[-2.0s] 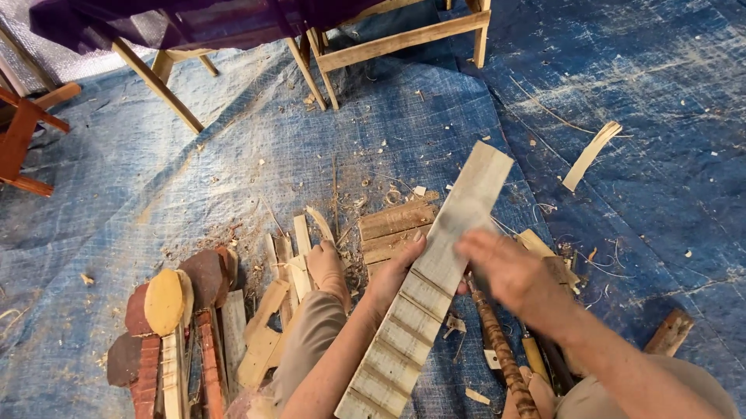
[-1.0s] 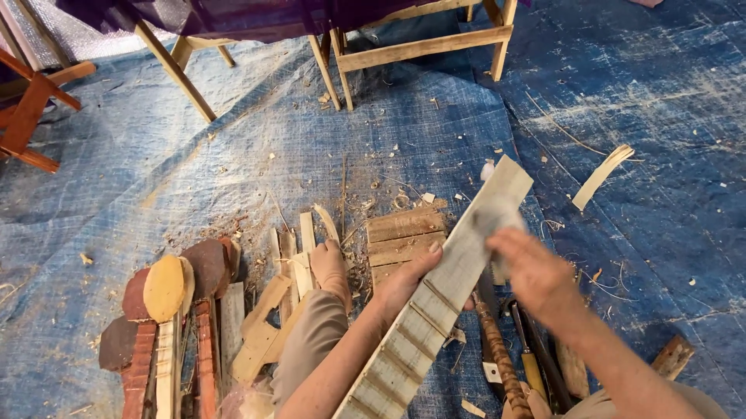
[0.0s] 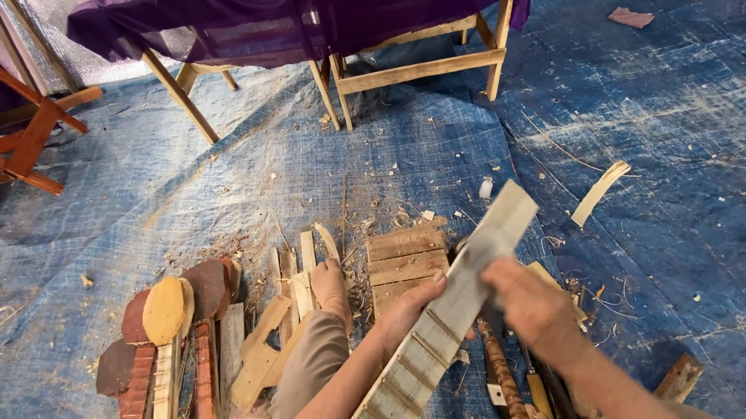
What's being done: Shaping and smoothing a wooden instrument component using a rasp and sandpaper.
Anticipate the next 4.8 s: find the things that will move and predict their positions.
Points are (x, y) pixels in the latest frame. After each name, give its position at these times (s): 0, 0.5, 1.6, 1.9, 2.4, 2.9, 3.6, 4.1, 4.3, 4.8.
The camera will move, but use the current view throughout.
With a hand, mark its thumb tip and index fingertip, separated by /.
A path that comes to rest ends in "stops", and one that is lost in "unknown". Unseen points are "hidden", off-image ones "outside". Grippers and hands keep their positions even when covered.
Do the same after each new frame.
long pale wooden fretboard: (448, 312) (433, 319) (440, 312) (446, 313) (449, 321) (450, 324) (451, 319) (454, 326) (442, 313) (433, 307)
small piece of sandpaper: (487, 256) (493, 252) (461, 279) (518, 218) (537, 203) (526, 200) (493, 234) (503, 227) (453, 268) (449, 277)
left hand: (439, 277)/(462, 286) (435, 267)/(463, 277) (439, 259)/(451, 273) (450, 261)/(469, 278) (459, 274)/(476, 290) (461, 280)/(472, 287) (458, 270)/(464, 281) (456, 278)/(469, 271) (444, 274)/(455, 262) (442, 262)/(443, 262)
right hand: (499, 282)/(489, 273) (501, 299)/(487, 273) (487, 307)/(463, 289) (519, 252)/(509, 229) (537, 240)/(525, 220) (528, 233)/(519, 212) (496, 274)/(479, 251) (506, 260)/(490, 245) (467, 300)/(451, 279) (463, 311)/(445, 290)

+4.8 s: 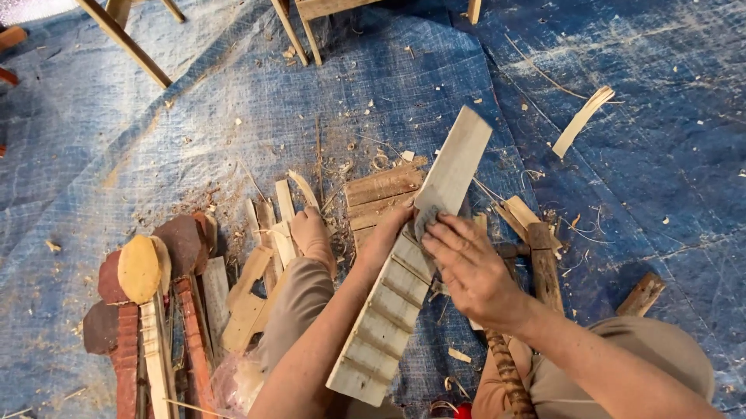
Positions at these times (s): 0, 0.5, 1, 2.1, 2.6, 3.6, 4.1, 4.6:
long pale wooden fretboard: (413, 254) (427, 246) (424, 260) (415, 258) (412, 265) (425, 285) (423, 268) (427, 268)
small piece of sandpaper: (427, 222) (508, 171) (449, 216) (433, 219) (433, 224) (470, 187) (555, 132) (482, 161)
left hand: (419, 208)/(421, 207) (416, 209)/(439, 188) (419, 212)/(434, 207) (423, 204)/(429, 204) (425, 214)/(428, 205) (442, 236)/(449, 223) (434, 230)/(448, 211) (435, 212)/(450, 232)
right hand: (442, 256)/(423, 236) (522, 200)/(506, 183) (471, 243)/(454, 225) (457, 246)/(430, 230) (455, 253)/(426, 238) (486, 218)/(461, 197) (566, 173)/(547, 143) (494, 202)/(470, 180)

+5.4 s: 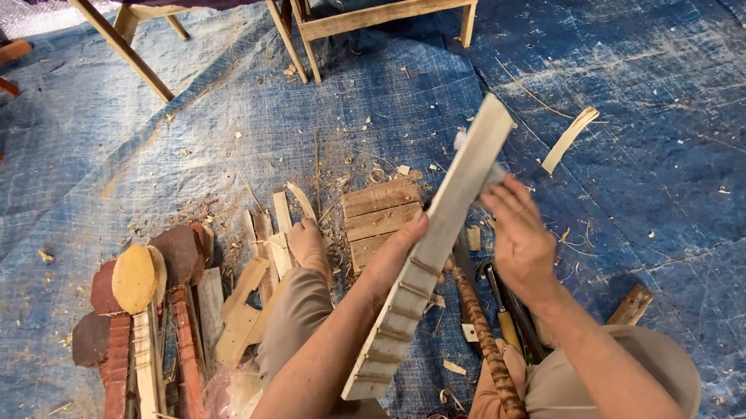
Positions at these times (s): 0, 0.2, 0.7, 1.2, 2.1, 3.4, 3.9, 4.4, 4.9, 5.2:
long pale wooden fretboard: (431, 249) (423, 246) (432, 260) (434, 259) (427, 273) (427, 258) (428, 264) (426, 254) (435, 277) (424, 278)
small piece of sandpaper: (493, 178) (519, 155) (489, 170) (481, 175) (495, 156) (448, 220) (455, 205) (529, 145) (502, 145) (479, 157)
left hand: (423, 215)/(447, 226) (400, 196)/(449, 224) (423, 212)/(449, 231) (429, 213)/(444, 231) (435, 218)/(449, 236) (439, 214)/(443, 228) (436, 216)/(448, 228) (426, 219)/(444, 224) (445, 228)/(454, 224) (436, 227)/(449, 233)
right hand: (507, 207)/(484, 190) (523, 199)/(507, 183) (490, 212)/(471, 194) (485, 216)/(466, 200) (500, 194)/(482, 179) (460, 252)/(444, 239) (464, 238)/(449, 225) (535, 182)/(525, 167) (501, 189)/(482, 174) (480, 203)/(463, 187)

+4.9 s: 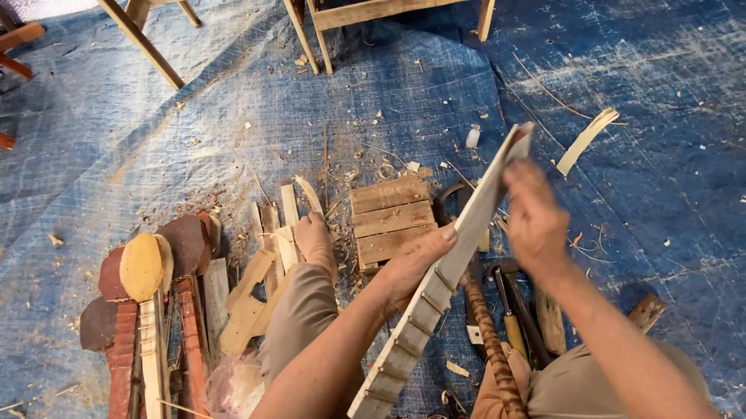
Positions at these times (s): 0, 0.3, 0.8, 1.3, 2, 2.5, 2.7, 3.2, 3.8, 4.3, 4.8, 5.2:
long pale wooden fretboard: (443, 277) (431, 277) (433, 271) (428, 264) (432, 268) (430, 283) (429, 271) (436, 283) (435, 280) (433, 277) (435, 277) (445, 277)
small piece of sandpaper: (519, 144) (494, 156) (490, 163) (475, 176) (499, 160) (539, 128) (594, 114) (546, 128) (494, 164) (560, 130) (491, 158) (570, 127)
left hand: (455, 228)/(464, 224) (446, 226)/(458, 232) (445, 225)/(458, 233) (435, 216)/(454, 229) (440, 225)/(448, 213) (440, 232)/(463, 230) (432, 230)/(443, 215) (452, 239)/(457, 215) (448, 238)/(451, 216) (445, 233)/(450, 209) (450, 236)/(453, 216) (455, 238)/(463, 213)
right hand: (515, 190)/(496, 174) (492, 204)/(475, 187) (488, 212)/(471, 195) (478, 219)/(463, 204) (507, 204)/(491, 187) (545, 168)/(532, 156) (594, 167)/(591, 140) (536, 180)/(524, 160) (506, 213)/(491, 193) (557, 181)/(548, 157) (505, 211)/(487, 189) (569, 161)/(558, 142)

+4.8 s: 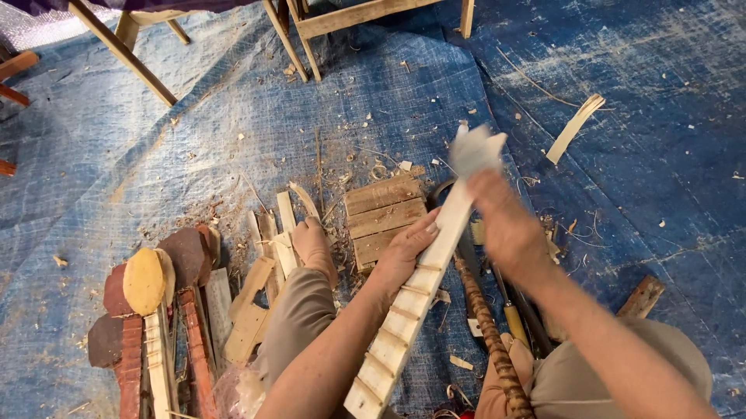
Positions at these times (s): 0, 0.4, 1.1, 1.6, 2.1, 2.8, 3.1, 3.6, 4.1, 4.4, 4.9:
long pale wooden fretboard: (427, 275) (437, 274) (421, 274) (410, 276) (395, 278) (391, 281) (390, 306) (363, 314) (345, 303) (331, 279) (410, 265)
small piece of sandpaper: (472, 154) (548, 118) (448, 183) (441, 195) (440, 199) (431, 216) (429, 228) (464, 310) (472, 331) (533, 358) (587, 289)
curved sickle with long ridged handle: (477, 303) (477, 303) (477, 303) (477, 303) (477, 303) (477, 303) (477, 303) (479, 323) (504, 349) (598, 386) (622, 280)
left hand: (438, 232)/(441, 213) (444, 234)/(451, 209) (427, 219)/(450, 217) (407, 211)/(439, 224) (394, 211)/(434, 239) (382, 222)/(425, 252) (389, 234)/(427, 252) (362, 231)/(408, 241) (305, 220)/(379, 220) (283, 219)/(353, 203) (372, 196)/(430, 184)
right hand: (489, 204)/(470, 184) (551, 151)/(537, 133) (468, 234)/(445, 219) (465, 234)/(440, 219) (451, 244)/(430, 227) (443, 247)/(424, 236) (441, 264)/(425, 250) (459, 302)/(457, 295) (474, 328)/(479, 321) (570, 368)/(568, 350) (599, 299)/(605, 294)

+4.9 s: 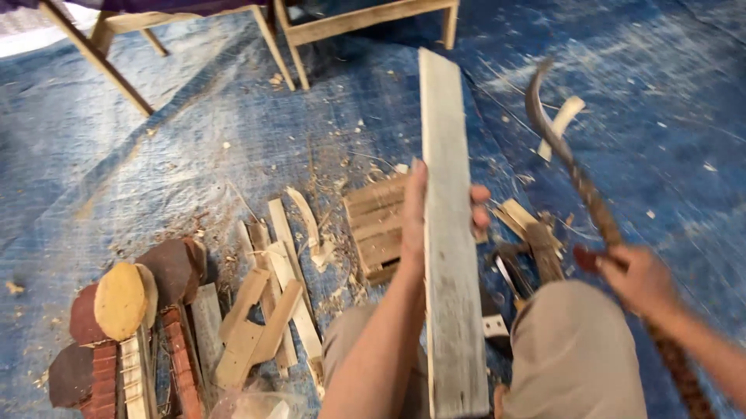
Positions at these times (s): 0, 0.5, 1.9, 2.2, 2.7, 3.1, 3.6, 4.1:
long pale wooden fretboard: (450, 228) (392, 225) (399, 245) (389, 250) (388, 248) (392, 246) (392, 250) (393, 253)
small piece of sandpaper: (589, 258) hidden (445, 154) (409, 197) (402, 197) (410, 196) stops
curved sickle with long ridged handle: (618, 247) (521, 253) (533, 224) stops
left hand: (411, 165)/(461, 153) (375, 176)/(409, 172) (413, 181)/(436, 205) (393, 200)/(402, 207) (409, 195)/(418, 212) (421, 187)/(424, 212) (420, 189)/(428, 215) (419, 183)/(431, 210)
right hand: (601, 265)/(605, 262) (565, 305)/(564, 302) (452, 186)/(436, 173) (427, 220)/(410, 212) (421, 218)/(408, 207) (431, 219)/(412, 208) (436, 221)/(414, 209) (433, 224)/(414, 214)

